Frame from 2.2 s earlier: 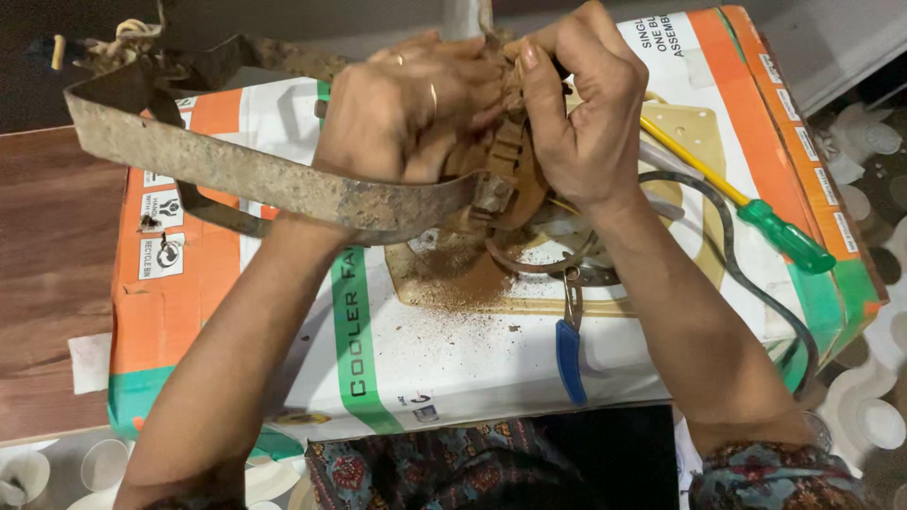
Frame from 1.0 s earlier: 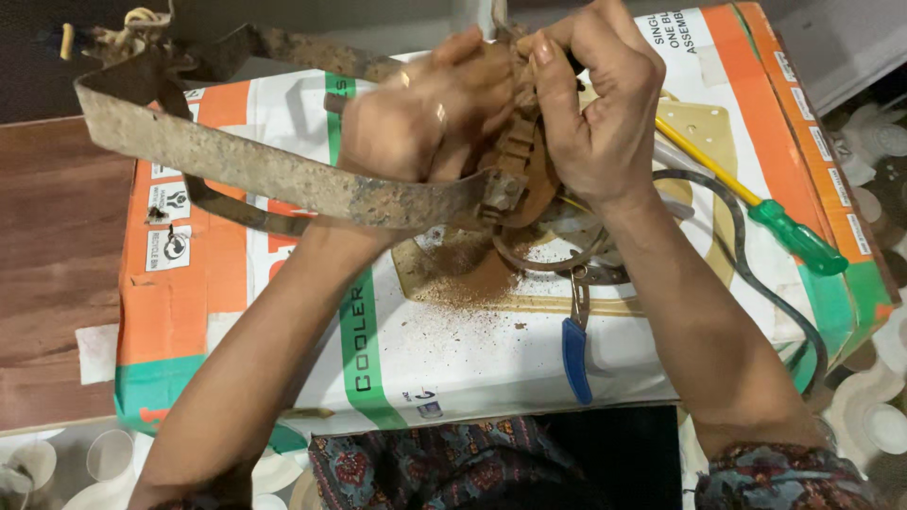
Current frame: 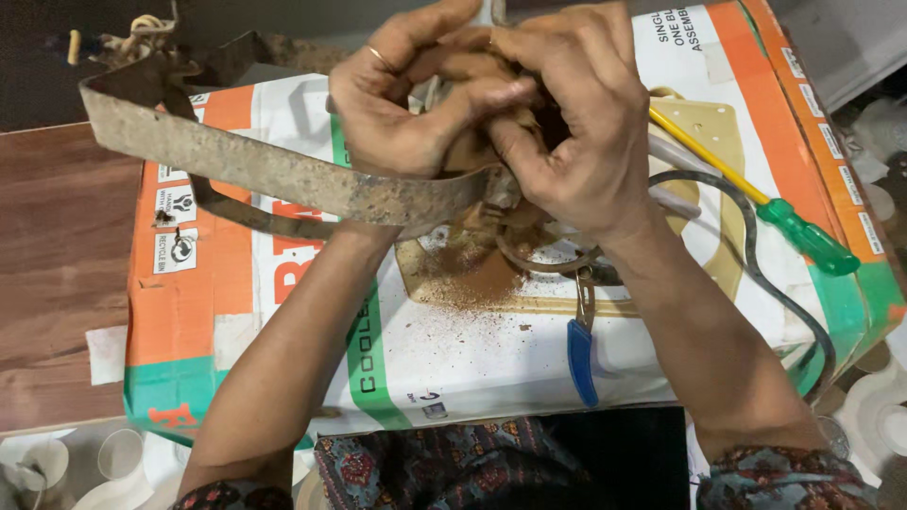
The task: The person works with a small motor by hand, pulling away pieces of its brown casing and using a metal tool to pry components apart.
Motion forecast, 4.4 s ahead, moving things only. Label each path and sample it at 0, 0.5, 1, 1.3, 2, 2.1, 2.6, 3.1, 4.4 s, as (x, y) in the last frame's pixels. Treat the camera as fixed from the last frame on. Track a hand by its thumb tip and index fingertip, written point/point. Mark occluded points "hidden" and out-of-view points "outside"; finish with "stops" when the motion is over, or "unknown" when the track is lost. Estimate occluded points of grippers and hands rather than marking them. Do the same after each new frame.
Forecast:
rusty brown motor with metal brackets: (489, 149) (512, 148) (511, 140) (508, 138) (519, 136) stops
left hand: (501, 94)/(467, 16) (496, 73)/(505, 58) (483, 71)/(496, 63) (482, 67)/(490, 61) (487, 70)/(498, 65) (488, 71)/(497, 66) (490, 74)/(498, 70) (487, 69)/(495, 59) (483, 66)/(495, 58)
right hand: (497, 115)/(501, 53) (566, 81)/(583, 54) (567, 92)/(568, 89) (563, 105)/(576, 131) (578, 67)/(595, 88) (573, 71)/(590, 89) (587, 80)/(607, 88) (584, 79)/(605, 90) (571, 164)/(575, 192)

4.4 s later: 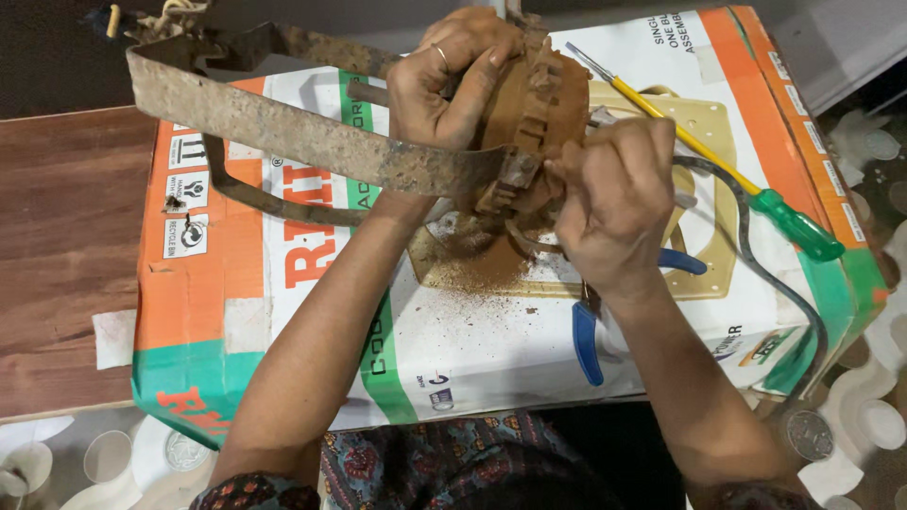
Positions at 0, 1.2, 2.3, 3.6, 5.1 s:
left hand: (495, 50)/(506, 44) (494, 55)/(505, 49) (521, 58)/(535, 30) (517, 71)/(532, 33) (509, 60)/(524, 45)
right hand: (576, 148)/(581, 174) (568, 130)/(580, 152) (575, 108)/(580, 73) (596, 139)/(586, 114) (597, 149)/(582, 123)

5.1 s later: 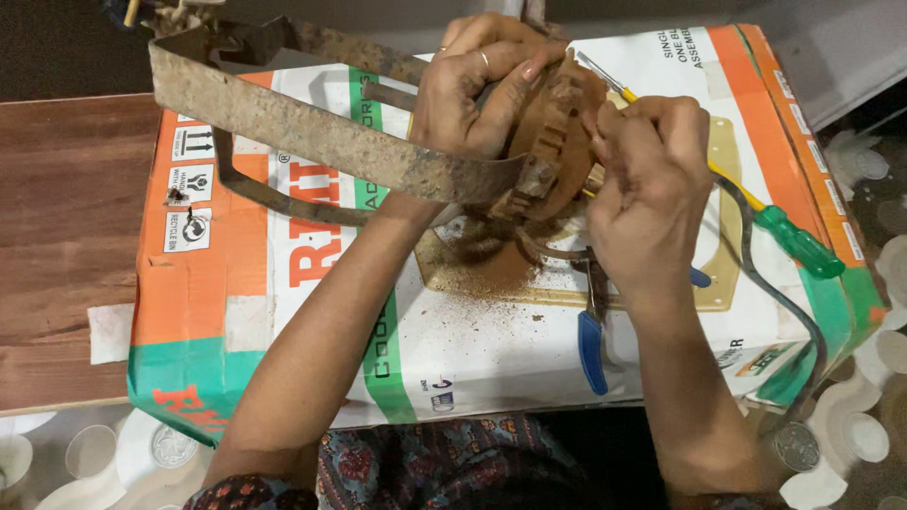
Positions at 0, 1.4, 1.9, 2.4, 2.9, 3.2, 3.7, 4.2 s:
rusty brown motor with metal brackets: (541, 130) (543, 133) (542, 135) (542, 136) (537, 134) (535, 135) (539, 130) (537, 159)
left hand: (537, 64)/(552, 50) (531, 68)/(553, 47) (531, 67)/(552, 49) (532, 79)/(550, 48) (500, 226)/(532, 20) (496, 151)/(505, 10) (510, 123)/outside (595, 177)/(543, 61)
right hand: (618, 157)/(605, 130) (630, 111)/(609, 93) (630, 135)/(606, 117) (618, 158)/(594, 125) (622, 104)/(612, 105) (605, 116)/(605, 105) (597, 89)/(597, 85) (621, 60)/(621, 77)

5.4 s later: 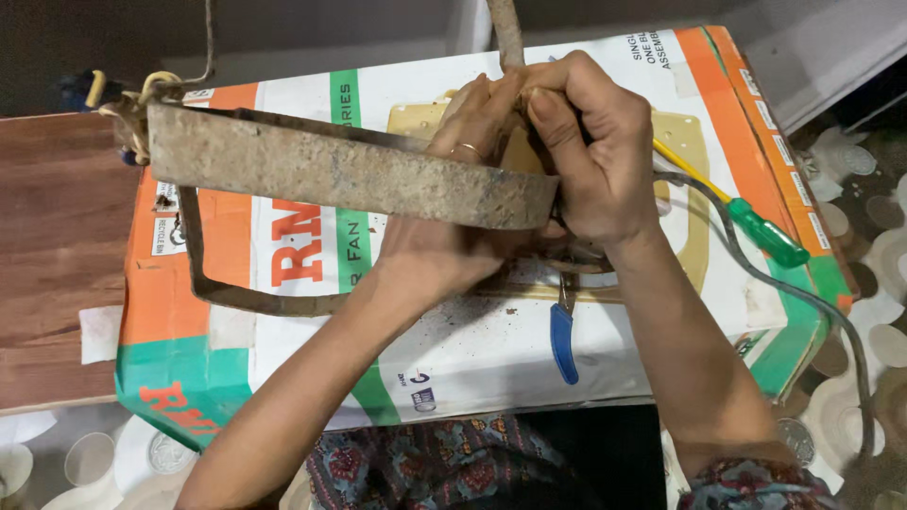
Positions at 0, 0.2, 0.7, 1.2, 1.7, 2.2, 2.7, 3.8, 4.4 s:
rusty brown motor with metal brackets: (517, 159) (500, 151) (472, 180) (471, 179) (481, 181) (505, 180) (509, 173) (509, 154) (516, 158)
left hand: (560, 242)/(508, 76) (577, 261)/(480, 74) (624, 8)/outside outside (706, 92)/(622, 81) (583, 401)/(620, 346) (481, 130)/(438, 22) (543, 40)/(551, 55) (545, 48)/(544, 67)
right hand: (536, 95)/(523, 109) (542, 91)/(522, 100) (555, 47)/(550, 44) (546, 36)/(532, 28) (626, 74)/(571, 80) (576, 57)/(566, 84) (599, 106)/(596, 97) (585, 126)/(594, 103) (571, 122)/(579, 113)

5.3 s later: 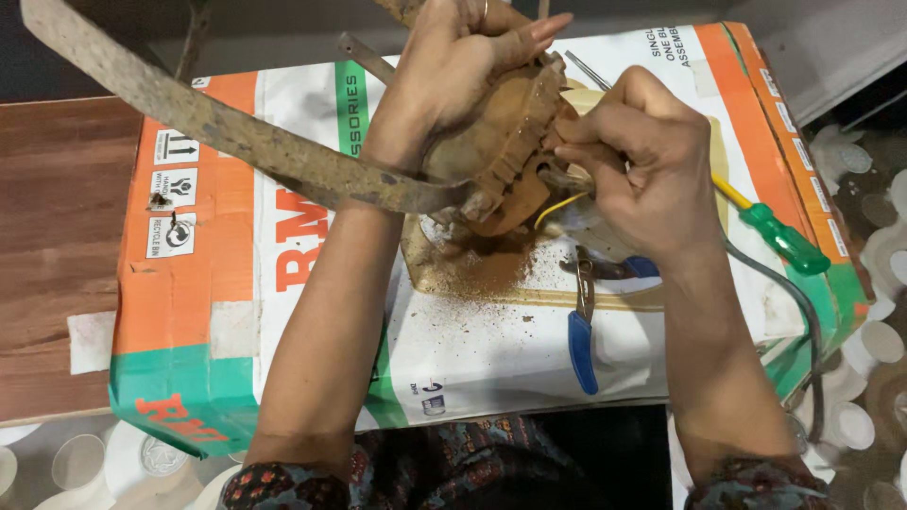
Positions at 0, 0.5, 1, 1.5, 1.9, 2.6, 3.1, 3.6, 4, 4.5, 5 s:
left hand: (529, 33)/(502, 56) (559, 60)/(536, 63) (561, 58)/(551, 50) (564, 66)/(546, 57) (567, 64)/(545, 62) (555, 23)/(532, 46) (553, 15)/(518, 41) (555, 24)/(553, 36) (551, 1)/(545, 37) (543, 3)/(545, 32) (561, 69)/(552, 38)
right hand: (571, 147)/(569, 135) (580, 118)/(583, 112) (576, 131)/(580, 119) (583, 126)/(587, 115) (590, 122)/(590, 116) (583, 144)/(587, 140) (577, 135)/(582, 122) (581, 151)/(581, 132) (539, 108)/(533, 100) (543, 109)/(539, 94) (562, 78)/(590, 87)

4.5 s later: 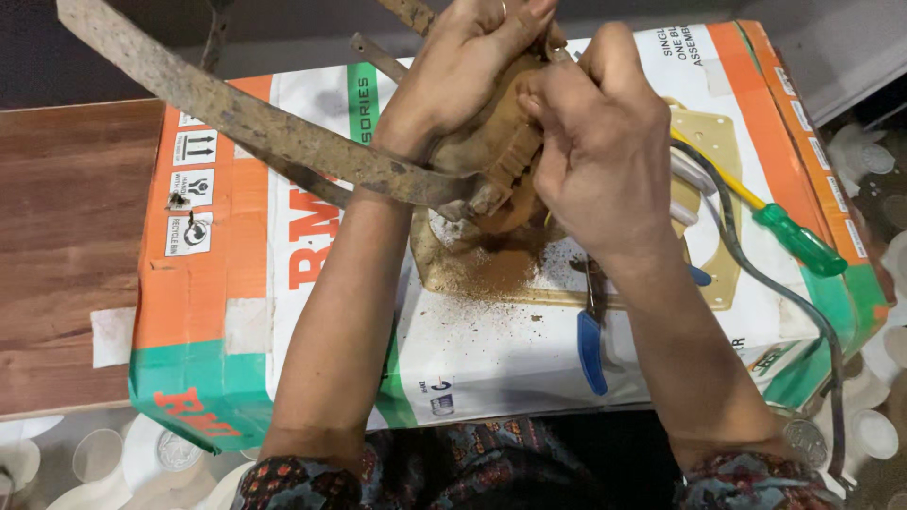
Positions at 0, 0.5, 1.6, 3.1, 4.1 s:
rusty brown motor with metal brackets: (496, 144) (499, 149) (500, 157) stops
dark grey power cord: (748, 269) (748, 269) (792, 314) (660, 176) (658, 161)
left hand: (540, 10)/(543, 38) (558, 72)/(549, 43) (559, 108)/(550, 42) (548, 134)/(552, 51) (562, 97)/(553, 60)
right hand: (540, 111)/(536, 96) (557, 81)/(585, 89) (592, 163)/(601, 135) (602, 107)/(596, 47) (606, 144)/(558, 62)

